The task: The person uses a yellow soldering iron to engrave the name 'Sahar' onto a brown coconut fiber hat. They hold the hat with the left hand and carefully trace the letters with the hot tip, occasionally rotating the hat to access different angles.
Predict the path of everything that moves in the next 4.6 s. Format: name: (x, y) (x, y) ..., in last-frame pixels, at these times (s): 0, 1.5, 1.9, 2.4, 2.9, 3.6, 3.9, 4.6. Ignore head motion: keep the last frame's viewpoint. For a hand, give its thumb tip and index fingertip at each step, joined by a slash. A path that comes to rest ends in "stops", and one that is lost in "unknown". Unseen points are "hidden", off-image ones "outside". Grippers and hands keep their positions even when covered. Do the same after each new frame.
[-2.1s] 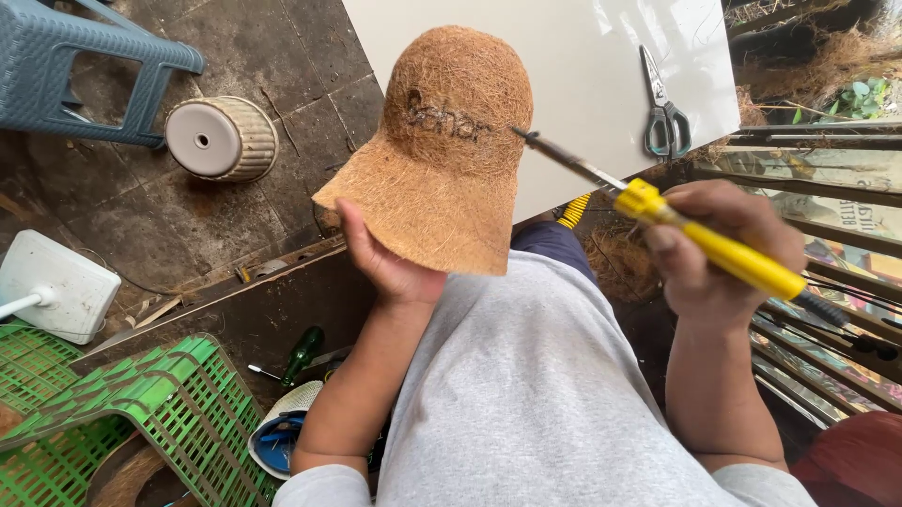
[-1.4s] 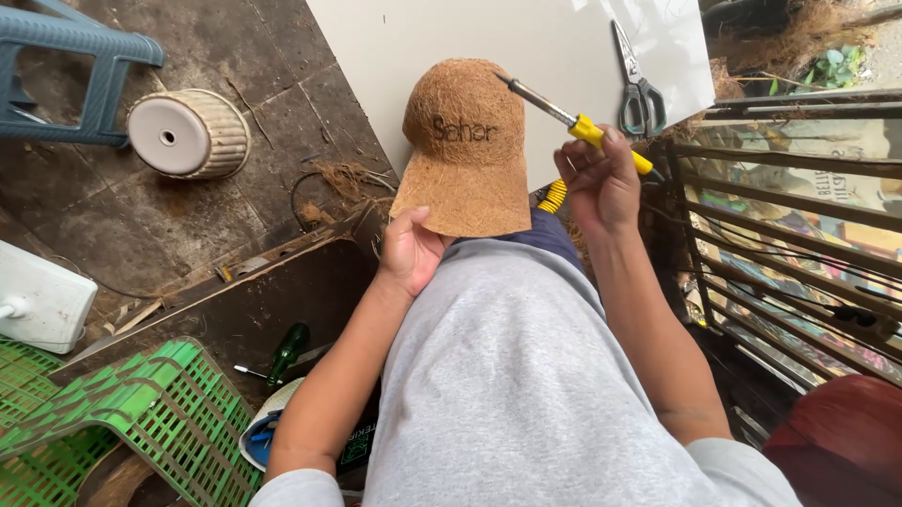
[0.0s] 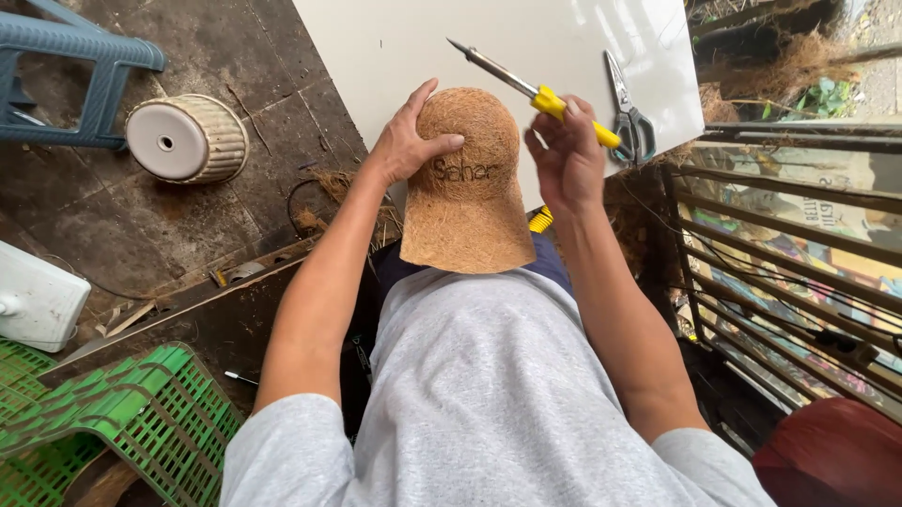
brown coconut fiber hat: (467, 187) (396, 284) stops
yellow soldering iron: (555, 107) (613, 227) (604, 227) (596, 225) (591, 228) (581, 239) stops
left hand: (462, 141)/(433, 77) (448, 234)/(462, 206) stops
right hand: (566, 107)/(564, 106) (623, 241)/(618, 209) (607, 242)/(608, 211) (601, 241)/(598, 211) (597, 245)/(598, 215) (587, 258)/(582, 222) stops

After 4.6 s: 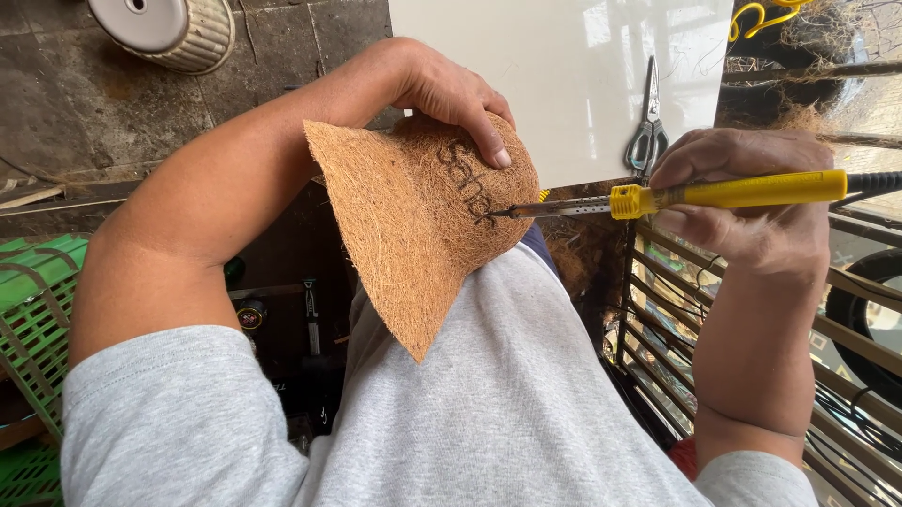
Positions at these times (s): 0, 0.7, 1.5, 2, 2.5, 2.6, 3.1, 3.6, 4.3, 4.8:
brown coconut fiber hat: (424, 210) (442, 164) (473, 179) (473, 175) (470, 169) (469, 169) (470, 166) (472, 164) (478, 164) (463, 143)
yellow soldering iron: (660, 199) (691, 217) (575, 271) (570, 268) (565, 259) (565, 256) (565, 252) (570, 250) (641, 252) (689, 218)
left hand: (503, 168)/(508, 154) (478, 86)/(476, 15) (438, 116)/(414, 56) (437, 113)/(417, 52) (436, 106)/(416, 48) (435, 106)/(416, 48) (437, 103)/(417, 45) (442, 102)/(421, 44) (433, 105)/(412, 51) (406, 102)/(372, 47)
right hand: (659, 213)/(660, 183) (699, 223)/(717, 205) (563, 275)/(583, 266) (555, 268)/(579, 262) (550, 261)/(574, 251) (550, 259)/(573, 250) (550, 253)/(573, 246) (553, 254)/(576, 243) (643, 261)/(663, 251) (702, 221)/(711, 211)

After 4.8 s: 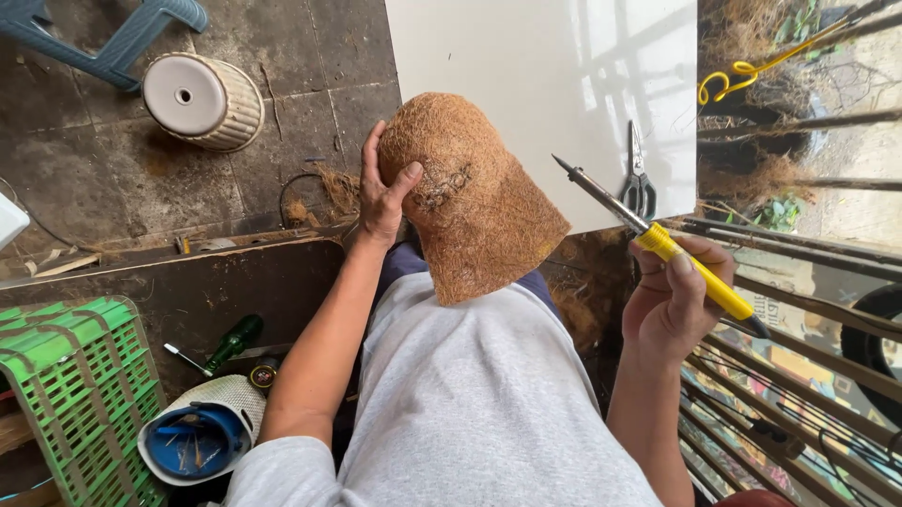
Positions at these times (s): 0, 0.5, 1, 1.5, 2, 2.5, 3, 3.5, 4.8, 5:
brown coconut fiber hat: (464, 197) (455, 244) (454, 270) (451, 272) stops
yellow soldering iron: (668, 252) (634, 278) (618, 273) (614, 267) (609, 269) (622, 267) (613, 273) (608, 271) (607, 279) (605, 280)
left hand: (413, 165)/(384, 123) (459, 190)/(446, 145) (468, 209)/(467, 167) (468, 210)/(468, 168) (470, 211)/(470, 172) stops
right hand: (678, 254)/(687, 245) (641, 284)/(653, 266) (616, 283)/(625, 265) (612, 279)/(619, 259) (605, 281)/(613, 261) (619, 279)/(627, 262) (609, 283)/(618, 269) (604, 282)/(614, 266) (601, 290)/(609, 274) (598, 291)/(607, 276)

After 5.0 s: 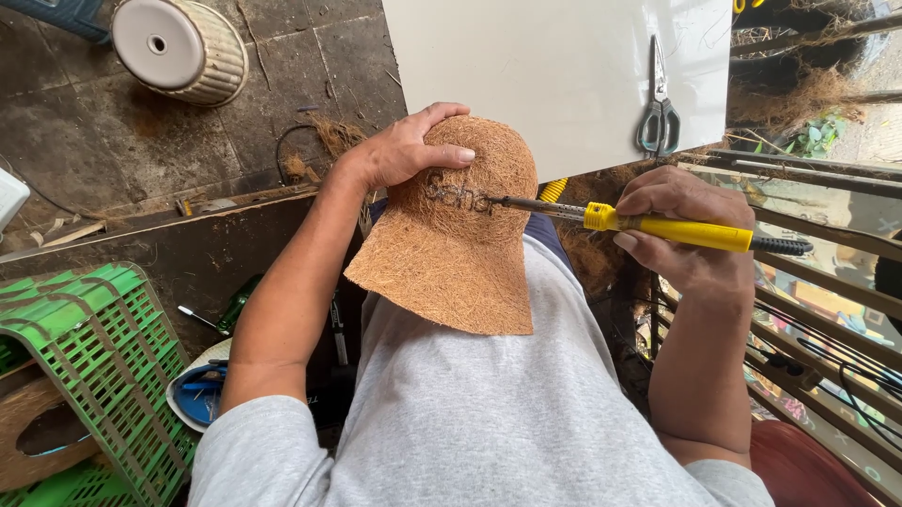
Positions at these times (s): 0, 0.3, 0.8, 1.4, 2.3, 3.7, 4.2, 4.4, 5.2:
brown coconut fiber hat: (454, 227) (454, 226) (456, 224) (456, 221) (460, 198) (496, 137) (507, 117) stops
yellow soldering iron: (623, 221) (621, 223) (620, 221) (622, 219) (689, 218) (603, 218) (589, 214) (585, 213) (578, 207)
left hand: (469, 158)/(468, 109) (469, 158)/(468, 109) (468, 155)/(467, 108) (468, 152)/(468, 105) (453, 128)/(441, 76) (439, 95)/(395, 56) (437, 91)/(385, 64) (437, 92)/(392, 66) (438, 91)/(393, 65)
right hand: (616, 233)/(625, 217) (610, 236)/(622, 219) (610, 233)/(622, 216) (615, 228)/(624, 213) (683, 230)/(711, 206) (587, 221)/(613, 211) (572, 216)/(599, 205) (567, 214)/(595, 203) (562, 208)/(587, 197)

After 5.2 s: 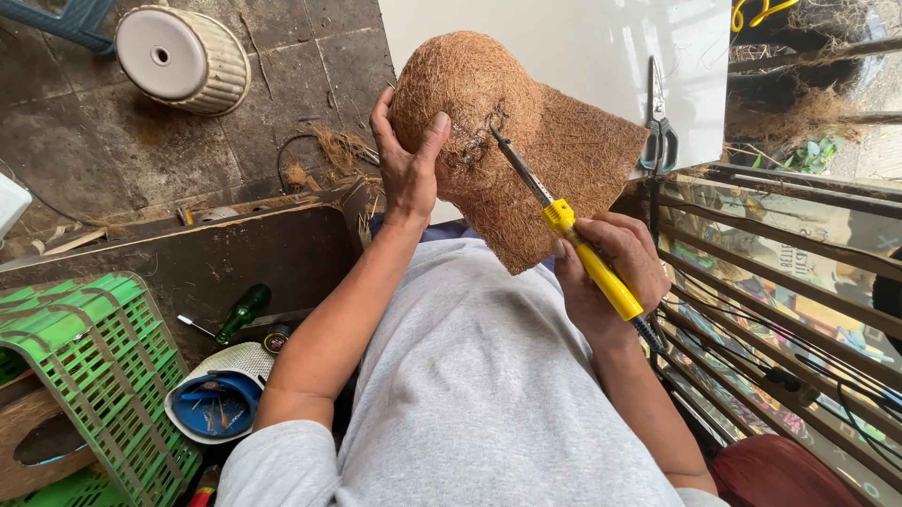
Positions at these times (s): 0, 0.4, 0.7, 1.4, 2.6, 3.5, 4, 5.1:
brown coconut fiber hat: (505, 144) (503, 143) (503, 143) (505, 145) (479, 191) (466, 209) stops
yellow soldering iron: (572, 237) (570, 235) (571, 237) (574, 239) (680, 238) (627, 241) (616, 242) (613, 243)
left hand: (436, 117)/(392, 89) (437, 117)/(393, 89) (438, 118)/(394, 90) (438, 121)/(393, 92) (455, 127)/(439, 81) (460, 142)/(464, 94) (465, 147)/(468, 100) (464, 148)/(468, 104)
right hand: (557, 238)/(582, 226) (554, 237)/(577, 224) (555, 239)/(578, 226) (558, 239)/(581, 229) (683, 247)/(709, 234) (619, 259)/(634, 234) (608, 255)/(622, 231) (604, 252)/(617, 236)

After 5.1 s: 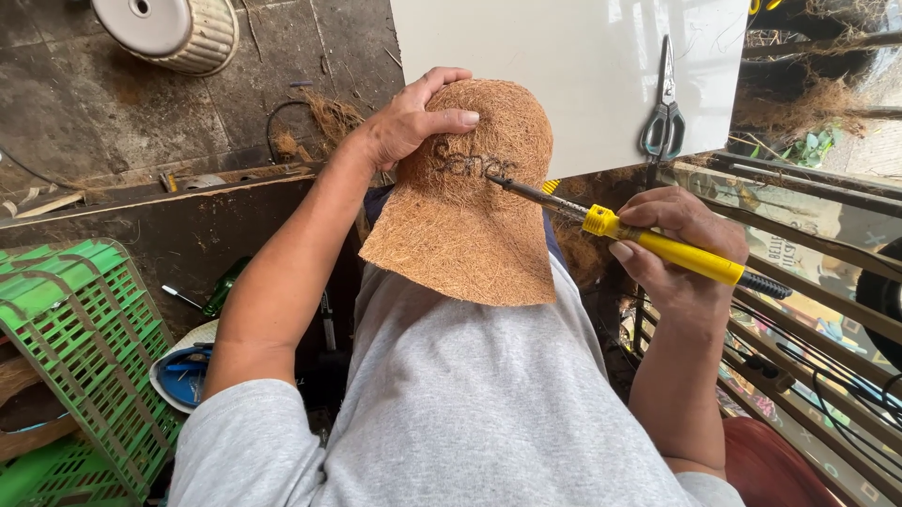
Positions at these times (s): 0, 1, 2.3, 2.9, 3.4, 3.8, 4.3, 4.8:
brown coconut fiber hat: (469, 194) (470, 195) (470, 194) (488, 159) (496, 129) (506, 118) (516, 108) (518, 89)
yellow soldering iron: (623, 231) (621, 234) (619, 235) (677, 179) (616, 154) (589, 133) (603, 118) (629, 166)
left hand: (471, 124)/(475, 76) (471, 126)/(473, 75) (471, 126)/(472, 75) (462, 107)/(435, 47) (457, 101)/(407, 81) (459, 123)/(399, 92) (466, 174)/(451, 68) (488, 166)/(444, 67)
right hand: (613, 240)/(627, 224) (610, 243)/(623, 227) (607, 242)/(621, 227) (687, 184)/(689, 169) (627, 157)/(629, 145) (592, 133)/(600, 118) (609, 117)/(614, 110) (625, 175)/(641, 163)

